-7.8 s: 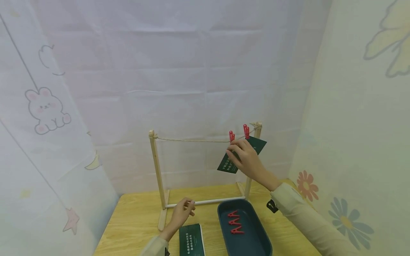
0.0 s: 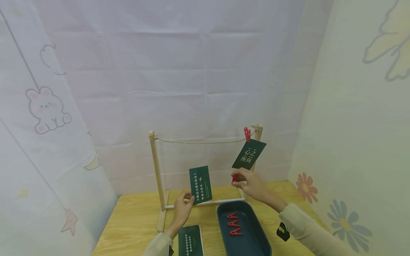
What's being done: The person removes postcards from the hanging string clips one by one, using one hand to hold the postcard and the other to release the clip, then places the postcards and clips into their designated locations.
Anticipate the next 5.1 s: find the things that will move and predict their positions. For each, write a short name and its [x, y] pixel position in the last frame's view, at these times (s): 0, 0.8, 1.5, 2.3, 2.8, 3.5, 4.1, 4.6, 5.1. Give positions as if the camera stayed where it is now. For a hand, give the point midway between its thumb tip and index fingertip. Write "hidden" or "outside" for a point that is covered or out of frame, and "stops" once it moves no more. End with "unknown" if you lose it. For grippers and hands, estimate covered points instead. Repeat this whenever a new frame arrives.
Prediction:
green postcard with small text: [201, 185] [196, 190] [192, 203] [191, 219] [190, 228] [189, 241] stops
red clip: [235, 178] [233, 194] [235, 210] [237, 225] [236, 231] stops
left hand: [198, 197] [194, 203] [191, 216] [185, 231] [184, 241] [182, 255] outside outside [185, 248]
right hand: [236, 181] [236, 198] [241, 213] [244, 225] [246, 237] [245, 242] [244, 242] [240, 216] [240, 178]

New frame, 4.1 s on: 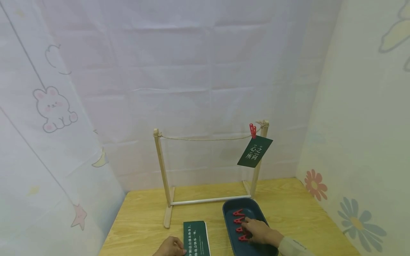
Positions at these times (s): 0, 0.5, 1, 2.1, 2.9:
left hand: [188, 253] [187, 253] [190, 245] [195, 243] [225, 212]
right hand: [251, 240] [246, 214] [245, 175] [250, 125] [253, 126]

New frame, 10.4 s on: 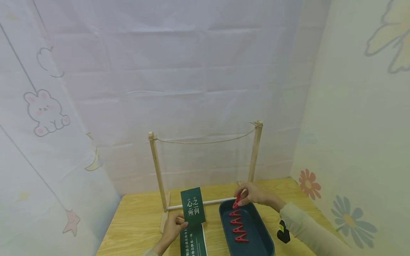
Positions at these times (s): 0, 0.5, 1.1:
green postcard with four large characters: [193, 207] [190, 217] [191, 224]
red clip: [237, 201] [238, 215] [239, 224]
left hand: [191, 223] [186, 233] [185, 242]
right hand: [241, 202] [243, 214] [244, 226]

